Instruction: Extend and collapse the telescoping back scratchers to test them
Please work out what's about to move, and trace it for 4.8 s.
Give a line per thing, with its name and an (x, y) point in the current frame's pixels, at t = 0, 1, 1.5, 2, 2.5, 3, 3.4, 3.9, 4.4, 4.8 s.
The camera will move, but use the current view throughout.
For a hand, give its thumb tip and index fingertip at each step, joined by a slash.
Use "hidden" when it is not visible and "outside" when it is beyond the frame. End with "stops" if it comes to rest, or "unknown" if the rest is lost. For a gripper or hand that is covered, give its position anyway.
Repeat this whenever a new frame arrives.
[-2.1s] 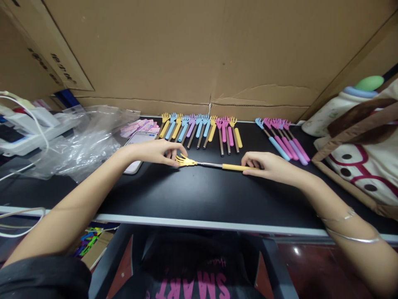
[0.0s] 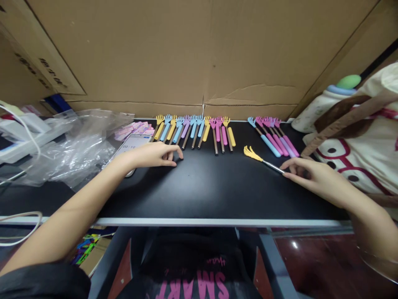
yellow back scratcher with handle: (274, 168) (255, 138) stops
yellow claw on metal shaft: (229, 135) (229, 135) (229, 135) (229, 135) (229, 135) (229, 135) (229, 135) (232, 135) (232, 136) (234, 141)
yellow handle grip: (232, 137) (232, 137) (232, 137) (232, 137) (232, 137) (232, 137) (232, 137) (237, 144) (236, 144) (240, 149)
right hand: (283, 174)/(282, 171) (250, 136)/(251, 133) (252, 136)/(251, 134) (251, 132)/(250, 134) (251, 131)/(250, 132) (232, 140)/(228, 135) (231, 142)/(229, 138) (232, 140)/(232, 142) (233, 140)/(230, 138) (233, 142)/(235, 142)

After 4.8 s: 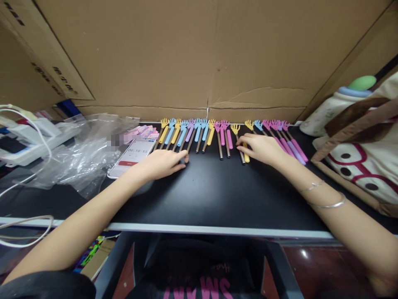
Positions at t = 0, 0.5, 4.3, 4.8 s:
yellow claw on metal shaft: (239, 145) (242, 147) (196, 174) (196, 169)
yellow handle grip: (246, 154) (248, 155) (217, 170) (219, 168)
left hand: (184, 164)/(184, 162) (183, 164)/(184, 162) (189, 235)/(197, 247) (205, 173)/(203, 168)
right hand: (238, 146)/(240, 146) (240, 143)/(244, 142) (215, 175)/(210, 173) (215, 174)/(213, 170)

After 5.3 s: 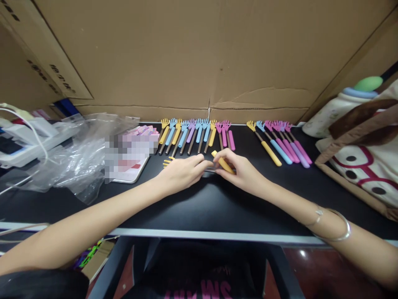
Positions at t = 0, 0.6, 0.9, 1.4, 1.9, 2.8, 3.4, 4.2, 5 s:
yellow claw on metal shaft: (196, 169) (194, 156) (193, 154) (191, 152) (192, 153) (190, 155) (190, 155) (189, 155) (192, 161)
yellow handle grip: (223, 163) (262, 141) (253, 141) (249, 154) (249, 154) (246, 159) (245, 159) (244, 163) (247, 158)
left hand: (202, 171)/(209, 166) (195, 159)/(202, 154) (194, 157)/(197, 153) (193, 155)/(192, 151) (193, 155)/(191, 152) (192, 157)/(188, 155) (192, 158)/(188, 156) (193, 158)/(188, 155) (197, 162)/(192, 170)
right hand: (218, 171)/(216, 165) (250, 133)/(252, 129) (240, 143)/(250, 148) (236, 156)/(240, 158) (237, 153)/(241, 155) (233, 158)/(238, 160) (231, 160)/(236, 163) (228, 164)/(234, 167) (234, 159)/(239, 162)

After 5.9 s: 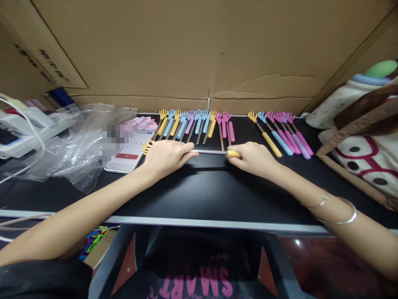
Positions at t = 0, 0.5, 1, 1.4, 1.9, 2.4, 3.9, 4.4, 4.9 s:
left hand: (197, 152)/(184, 155) (195, 154)/(183, 158) (196, 154)/(185, 158) (195, 152)/(183, 156) (195, 154)/(183, 156) (195, 153)/(183, 155) (196, 156)/(186, 165) (197, 155)/(184, 155) (197, 154)/(185, 155)

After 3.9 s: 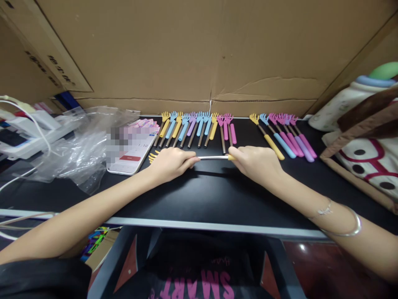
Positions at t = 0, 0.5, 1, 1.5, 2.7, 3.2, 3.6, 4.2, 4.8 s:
yellow claw on metal shaft: (193, 159) (191, 154) (191, 153) (188, 145) (190, 150) (188, 149) (187, 152) (193, 142) (196, 140)
yellow handle grip: (247, 158) (245, 161) (245, 159) (240, 145) (239, 150) (239, 152) (238, 159) (246, 146) (251, 138)
left hand: (197, 158)/(188, 167) (199, 157)/(186, 157) (199, 156)/(187, 157) (193, 147)/(184, 149) (195, 152)/(185, 158) (195, 151)/(187, 151) (197, 156)/(184, 153) (188, 143)/(186, 141) (185, 141)/(179, 142)
right hand: (231, 155)/(237, 158) (227, 161)/(231, 160) (229, 160)/(233, 161) (232, 148)/(235, 146) (229, 153)/(235, 151) (228, 154)/(233, 153) (227, 159)/(231, 161) (239, 149)/(241, 147) (251, 135)/(253, 139)

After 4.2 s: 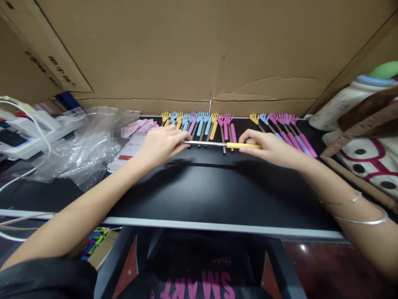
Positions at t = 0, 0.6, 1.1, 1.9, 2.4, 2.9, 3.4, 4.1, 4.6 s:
yellow handle grip: (246, 146) (251, 138) (248, 143) (249, 146) (247, 143) (246, 144) (245, 147) stops
left hand: (188, 143)/(186, 141) (185, 141)/(179, 142) (187, 143)/(183, 142) (189, 146)/(183, 145) (188, 147)/(182, 148) (188, 145)/(183, 145) (187, 147)/(183, 145) (190, 149)/(181, 151) (192, 150)/(183, 154)
right hand: (239, 149)/(241, 147) (251, 134)/(253, 138) (242, 143)/(248, 146) (243, 146)/(249, 149) (241, 145)/(246, 145) (241, 144)/(247, 146) (239, 144)/(246, 150) (239, 147)/(245, 147) (237, 148)/(244, 148)

